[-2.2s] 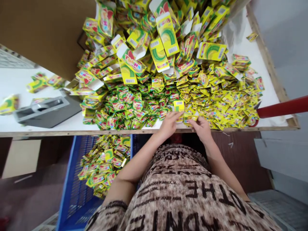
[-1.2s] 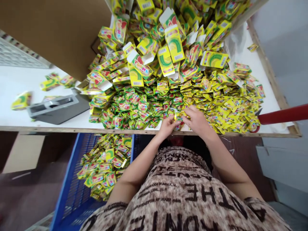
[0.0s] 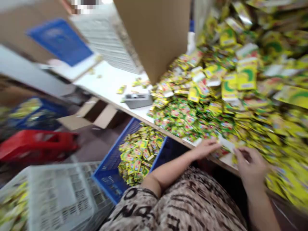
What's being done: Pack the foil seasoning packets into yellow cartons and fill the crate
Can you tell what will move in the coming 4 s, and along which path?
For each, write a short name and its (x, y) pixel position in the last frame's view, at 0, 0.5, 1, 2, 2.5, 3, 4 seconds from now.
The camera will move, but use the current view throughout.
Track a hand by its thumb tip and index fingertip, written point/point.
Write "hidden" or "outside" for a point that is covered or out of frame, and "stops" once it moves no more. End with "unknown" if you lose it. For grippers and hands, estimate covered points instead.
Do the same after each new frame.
yellow carton: (223, 148) (219, 149) (218, 149) (217, 146) (154, 130) hidden hidden
bunch of foil seasoning packets: hidden hidden hidden hidden (235, 157) (212, 140) (228, 151)
left hand: (222, 145)/(222, 148) (221, 143)/(222, 144) (219, 142)/(218, 139) (220, 147)/(220, 143) (152, 127)/(152, 126) unknown

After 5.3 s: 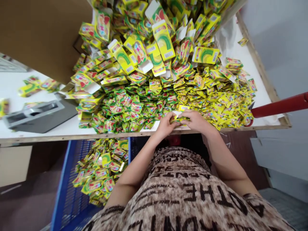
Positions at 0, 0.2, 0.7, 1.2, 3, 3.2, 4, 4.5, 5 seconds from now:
yellow carton: (176, 118) (170, 121) (172, 121) (171, 123) hidden hidden hidden hidden hidden
yellow carton: (184, 109) (184, 109) (184, 109) (184, 109) (184, 109) (184, 109) (187, 118) (186, 117) (175, 122)
bunch of foil seasoning packets: (181, 117) (174, 115) hidden hidden hidden hidden hidden hidden hidden
bunch of foil seasoning packets: hidden hidden hidden hidden (196, 123) (195, 122) (196, 119) (207, 110) (179, 114)
left hand: (181, 123)/(178, 119) (176, 122)/(173, 119) (170, 122)/(171, 118) (172, 126)/(172, 118) unknown
right hand: (181, 121)/(178, 120) (176, 119)/(172, 117) (176, 119)/(174, 118) (173, 122)/(172, 122) (197, 121)/(200, 117) (195, 121)/(200, 119) (193, 119)/(193, 117) (201, 109)/(202, 106) (180, 114)/(177, 113)

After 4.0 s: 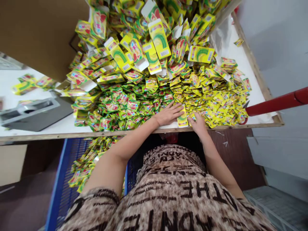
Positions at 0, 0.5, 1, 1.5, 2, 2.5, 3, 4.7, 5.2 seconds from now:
yellow carton: (182, 116) (181, 114) (171, 119) (169, 119) (170, 120) (170, 118) (171, 118) hidden hidden
bunch of foil seasoning packets: (192, 117) (201, 108) (175, 112) (173, 115) (174, 115) hidden hidden hidden hidden
bunch of foil seasoning packets: hidden hidden hidden hidden hidden hidden hidden (186, 111) (160, 112)
left hand: (177, 121)/(185, 115) (180, 119)/(176, 118) (175, 121)/(170, 122) (173, 118)/(175, 119) (174, 120)/(175, 120) (173, 120)/(175, 117) (172, 118)/(173, 116) unknown
right hand: (189, 118)/(189, 115) (195, 106)/(197, 104) (175, 112)/(172, 111) (175, 114)/(172, 115) (174, 115)/(174, 115) (173, 116)/(172, 119) (175, 118)/(175, 116) (184, 116)/(182, 110) (163, 113)/(162, 113)

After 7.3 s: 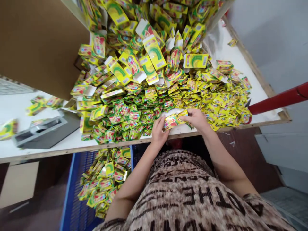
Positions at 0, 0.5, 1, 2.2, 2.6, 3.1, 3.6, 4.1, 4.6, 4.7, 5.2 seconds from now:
yellow carton: (171, 121) (170, 124) (168, 128) (172, 128) (174, 129) (126, 160) hidden hidden hidden hidden hidden
bunch of foil seasoning packets: (183, 116) (173, 119) hidden hidden hidden hidden hidden hidden hidden hidden hidden
bunch of foil seasoning packets: hidden hidden hidden hidden hidden (182, 127) (176, 118) (175, 124) (177, 127) (179, 126) (178, 118)
left hand: (171, 128)/(167, 116) (174, 126)/(167, 122) (174, 129)/(170, 126) (171, 126)/(171, 124) (174, 131)/(175, 123) (124, 160)/(123, 154) (98, 160)/(96, 160) (178, 130)/(173, 128) (176, 126)/(172, 129) (178, 126)/(175, 129) (174, 129)/(173, 128)
right hand: (179, 118)/(183, 119) (172, 120)/(171, 119) (169, 123)/(168, 126) (173, 125)/(170, 123) (184, 125)/(185, 120) (181, 130)/(182, 126) (176, 117)/(180, 114) (175, 127)/(180, 124) (176, 129)/(177, 124) (176, 132)/(176, 127) (178, 120)/(176, 113)

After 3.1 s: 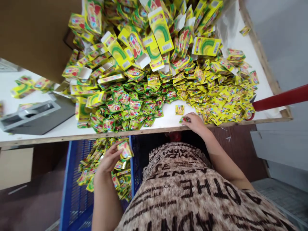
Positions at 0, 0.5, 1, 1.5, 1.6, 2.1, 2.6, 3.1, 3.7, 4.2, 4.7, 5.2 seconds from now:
yellow carton: (138, 48) (138, 48) (138, 48) (138, 48) (138, 48) (138, 48) (137, 45) (168, 96) (177, 115) (176, 118) stops
bunch of foil seasoning packets: (184, 120) (180, 110) (178, 116) (180, 119) (182, 119) (180, 110) (178, 125) (183, 115) (182, 111) hidden hidden hidden
left hand: (124, 150)/(122, 144) (96, 149)/(94, 148) (182, 122)/(176, 120) (180, 118)/(175, 121) (182, 119)/(178, 121) (177, 121)/(176, 120) (139, 65)/(137, 46) (170, 102)/(164, 94) (184, 118)/(177, 115) (177, 119)/(178, 114) (171, 114)/(173, 110) (173, 116)/(173, 114)
right hand: (183, 123)/(184, 119) (180, 109)/(184, 106) (178, 119)/(183, 117) (179, 122)/(180, 116) (179, 124)/(179, 119) (180, 112)/(179, 106) (183, 127)/(175, 126) (181, 115)/(181, 115) (182, 112)/(179, 108) (183, 111)/(181, 110) (175, 114)/(174, 113) (175, 116)/(174, 115)

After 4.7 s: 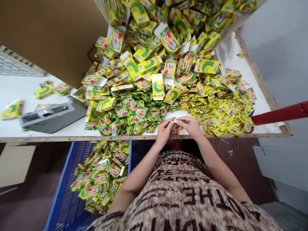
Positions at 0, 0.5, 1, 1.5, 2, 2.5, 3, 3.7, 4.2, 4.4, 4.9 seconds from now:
yellow carton: (176, 126) (176, 128) (176, 128) (174, 127) (175, 131) (99, 149) hidden hidden hidden hidden hidden
left hand: (174, 122)/(175, 118) (175, 124)/(176, 122) (175, 125)/(177, 122) (175, 124)/(176, 121) (175, 132)/(177, 127) (88, 150)/(83, 150) (159, 117)/(147, 109) (180, 127)/(181, 120) (178, 124)/(179, 123) (185, 123)/(184, 120) (183, 122)/(178, 118)
right hand: (177, 122)/(176, 121) (177, 124)/(177, 123) (177, 125)/(177, 124) (176, 124)/(177, 124) (180, 132)/(176, 129) (150, 122)/(146, 113) (194, 113)/(195, 103) (191, 122)/(189, 119) (198, 107)/(198, 108) (198, 120)/(200, 114) (187, 120)/(191, 122)

